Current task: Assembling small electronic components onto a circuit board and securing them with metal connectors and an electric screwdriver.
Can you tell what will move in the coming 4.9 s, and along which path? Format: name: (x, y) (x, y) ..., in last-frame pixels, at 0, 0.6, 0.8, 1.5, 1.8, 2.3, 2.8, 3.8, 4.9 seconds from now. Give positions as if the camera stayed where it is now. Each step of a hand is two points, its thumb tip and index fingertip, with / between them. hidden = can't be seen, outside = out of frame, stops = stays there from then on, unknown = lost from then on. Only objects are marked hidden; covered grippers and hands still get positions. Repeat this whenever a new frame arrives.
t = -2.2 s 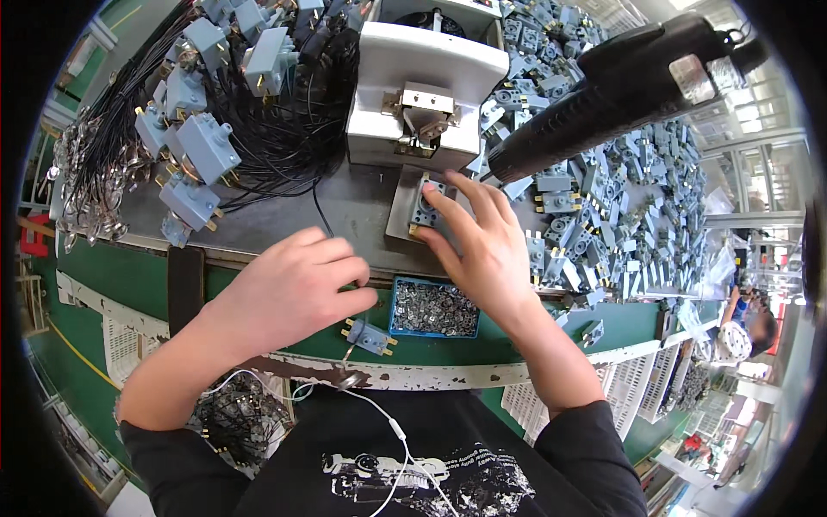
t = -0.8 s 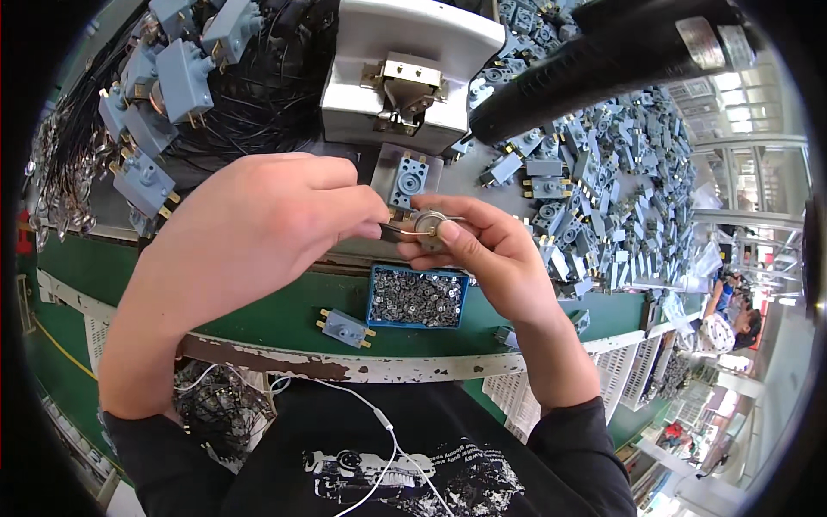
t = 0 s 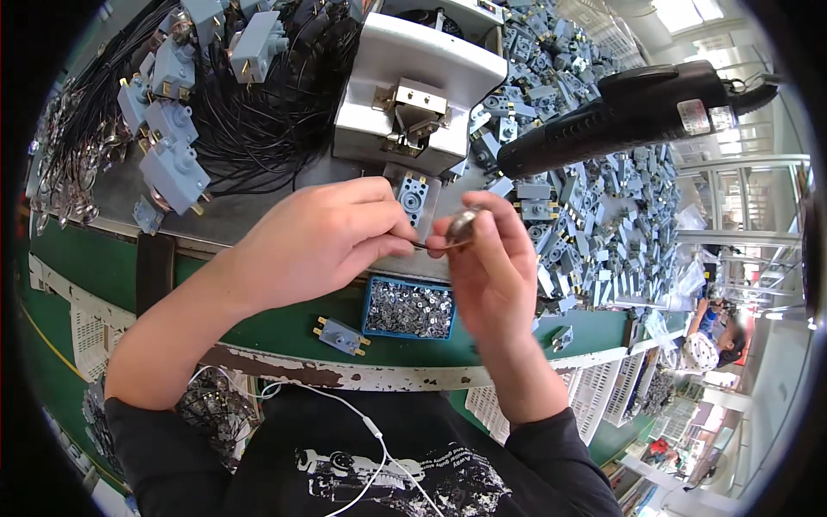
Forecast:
round metal disc with black-sleeved wire: (461, 227) (428, 271) (433, 272) (392, 264) (412, 218) (410, 205) stops
black electric screwdriver: (623, 116) (623, 116) (623, 116) (623, 116) (623, 116) (595, 101) (625, 67) (576, 65) (547, 67)
left hand: (390, 253)/(391, 241) (364, 271)/(373, 261) (368, 268)/(387, 263) (367, 296)/(385, 275) (376, 249)/(395, 215) (380, 219)/(388, 200) stops
right hand: (479, 219)/(458, 198) (420, 300)/(401, 253) (426, 285)/(403, 251) (429, 271)/(435, 207) (429, 245)/(436, 185) (625, 74)/(657, 63) outside (475, 37)/outside (443, 61)/(514, 24)

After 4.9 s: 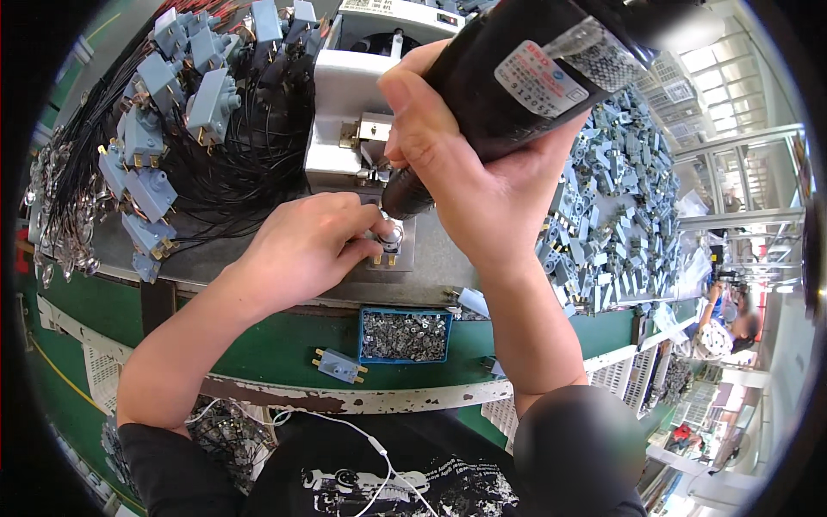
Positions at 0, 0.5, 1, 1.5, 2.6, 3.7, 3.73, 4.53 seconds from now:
black electric screwdriver: (510, 84) (467, 78) (514, 94) (508, 94) (474, 89) (542, 124) (540, 122) (506, 34)
left hand: (370, 249)/(375, 234) (372, 249)/(378, 229) (379, 255)/(376, 233) (379, 255)/(373, 232) (381, 254)/(371, 231) (383, 273)/(387, 254) (385, 298)/(391, 283) (399, 353)/(410, 344)
right hand: (388, 103)/(462, 46) (360, 77)/outside (445, 101)/(515, 38) (396, 96)/(436, 53) (423, 101)/(446, 15) (487, 134)/(512, 93) (492, 133)/(517, 92) (354, 30)/outside

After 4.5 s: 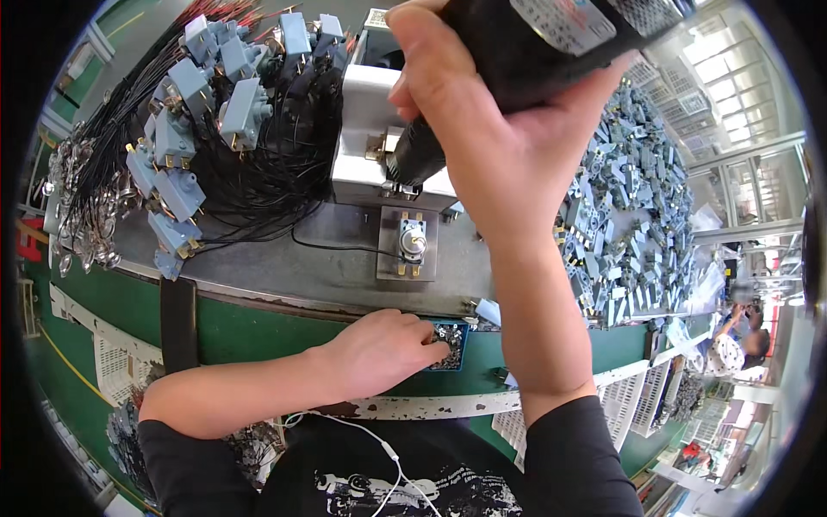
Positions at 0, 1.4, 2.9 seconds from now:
black electric screwdriver: (517, 54) (615, 192) (550, 152)
left hand: (413, 361)/(424, 352) (403, 360)/(410, 354) (397, 264)/(400, 229)
right hand: (378, 53)/outside (604, 154)/(588, 113) (446, 154)/(444, 140)

